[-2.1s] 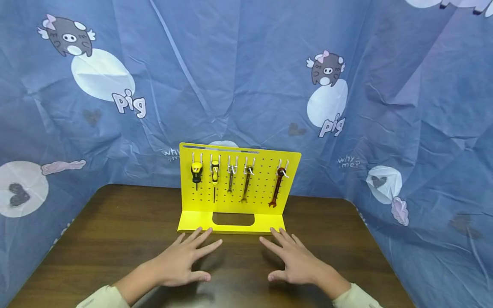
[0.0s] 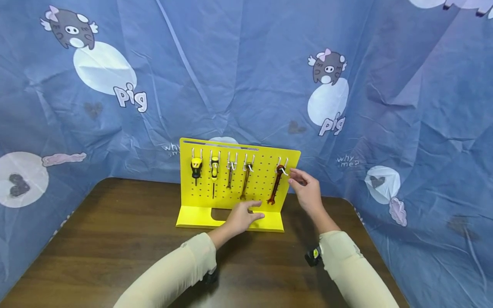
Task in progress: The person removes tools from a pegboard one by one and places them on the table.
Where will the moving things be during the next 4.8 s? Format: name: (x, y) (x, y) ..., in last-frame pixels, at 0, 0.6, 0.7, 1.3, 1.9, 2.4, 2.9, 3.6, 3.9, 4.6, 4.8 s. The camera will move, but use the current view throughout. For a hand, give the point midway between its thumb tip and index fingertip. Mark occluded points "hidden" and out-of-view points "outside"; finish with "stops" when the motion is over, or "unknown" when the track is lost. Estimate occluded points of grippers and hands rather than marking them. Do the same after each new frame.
red combination wrench: (276, 185) (276, 185) (276, 185) (274, 185) (275, 187) (276, 188) (277, 191) (278, 193) stops
left hand: (260, 206) (261, 203) (261, 202) (262, 201) (266, 202) (268, 205) (270, 209) (272, 212) (272, 212) stops

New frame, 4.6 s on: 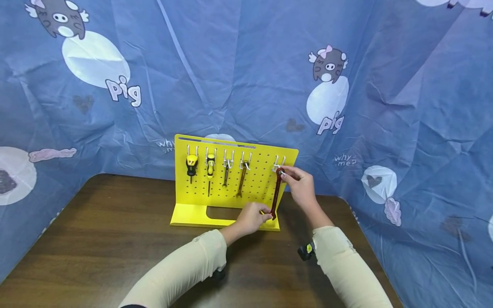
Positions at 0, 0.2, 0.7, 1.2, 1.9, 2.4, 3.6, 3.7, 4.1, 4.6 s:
red combination wrench: (276, 194) (277, 194) (278, 197) (281, 201) (283, 210) (281, 220) (278, 249) (278, 251) (277, 256) (277, 260)
left hand: (269, 213) (270, 214) (270, 216) (273, 221) (276, 234) (275, 243) (274, 271) (274, 272) (273, 278) (271, 279)
right hand: (277, 170) (277, 170) (279, 172) (282, 175) (282, 182) (279, 189) (274, 215) (273, 217) (271, 222) (270, 225)

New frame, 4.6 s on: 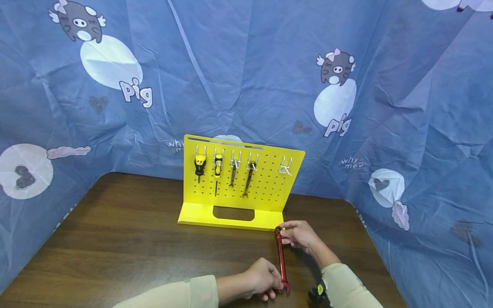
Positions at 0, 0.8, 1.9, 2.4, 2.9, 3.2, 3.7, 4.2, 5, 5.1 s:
left hand: (277, 280) (274, 283) (275, 283) (275, 283) (271, 265) (267, 248) (258, 230) (251, 214) (245, 201) (245, 200)
right hand: (276, 225) (276, 228) (275, 233) (277, 225) (273, 205) (271, 200) (265, 192) (261, 184) (257, 170) (257, 168)

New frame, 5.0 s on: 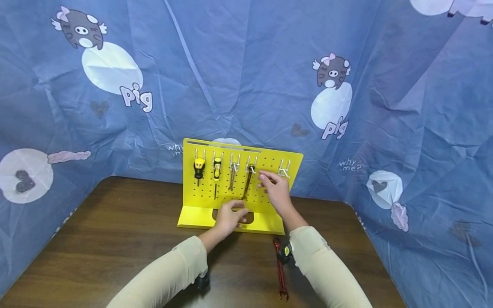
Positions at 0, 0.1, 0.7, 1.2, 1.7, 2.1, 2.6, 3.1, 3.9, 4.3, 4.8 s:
gold combination wrench: (247, 183) (247, 183) (247, 183) (246, 184) (248, 186) (250, 188) (249, 192) (249, 193) (252, 194) (255, 200) (260, 214)
left hand: (244, 203) (244, 202) (243, 199) (242, 199) (244, 201) (247, 202) (248, 208) (245, 211) (246, 215) (251, 220) (258, 235)
right hand: (256, 172) (256, 171) (253, 165) (253, 166) (251, 167) (250, 168) (250, 168) (250, 169) (254, 171) (256, 173) (258, 186)

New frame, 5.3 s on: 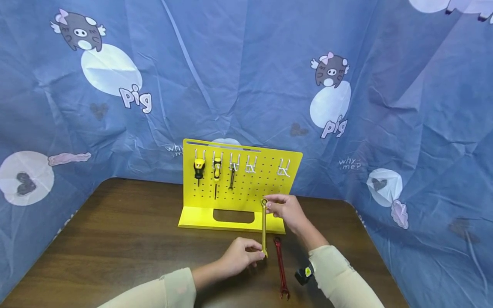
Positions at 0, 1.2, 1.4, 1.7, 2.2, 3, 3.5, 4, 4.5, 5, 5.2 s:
gold combination wrench: (264, 228) (263, 255) (263, 257) (265, 258) (265, 259) (263, 261) stops
left hand: (262, 249) (260, 278) (259, 279) (260, 279) (260, 279) (260, 279) (260, 280) (257, 264) (245, 234) (236, 214) (236, 208)
right hand: (262, 199) (260, 224) (260, 225) (262, 226) (262, 228) (261, 234) (259, 235) (262, 222) (263, 208) (257, 197) (249, 191)

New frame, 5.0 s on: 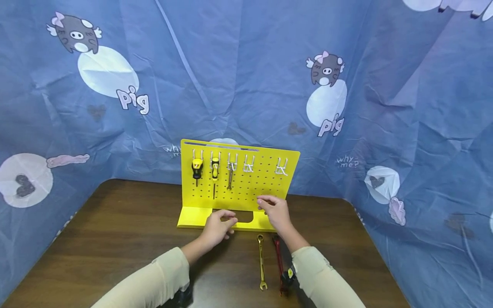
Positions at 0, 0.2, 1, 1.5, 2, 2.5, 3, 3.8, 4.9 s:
small silver wrench: (230, 176) (230, 176) (230, 176) (229, 178) (228, 178) (229, 181) (230, 185) (232, 188) (239, 195)
left hand: (235, 214) (235, 208) (229, 194) (227, 193) (226, 194) (225, 195) (225, 194) (230, 198) (238, 209)
right hand: (255, 196) (247, 190) (232, 171) (231, 166) (229, 166) (230, 168) (230, 169) (231, 170) (237, 177)

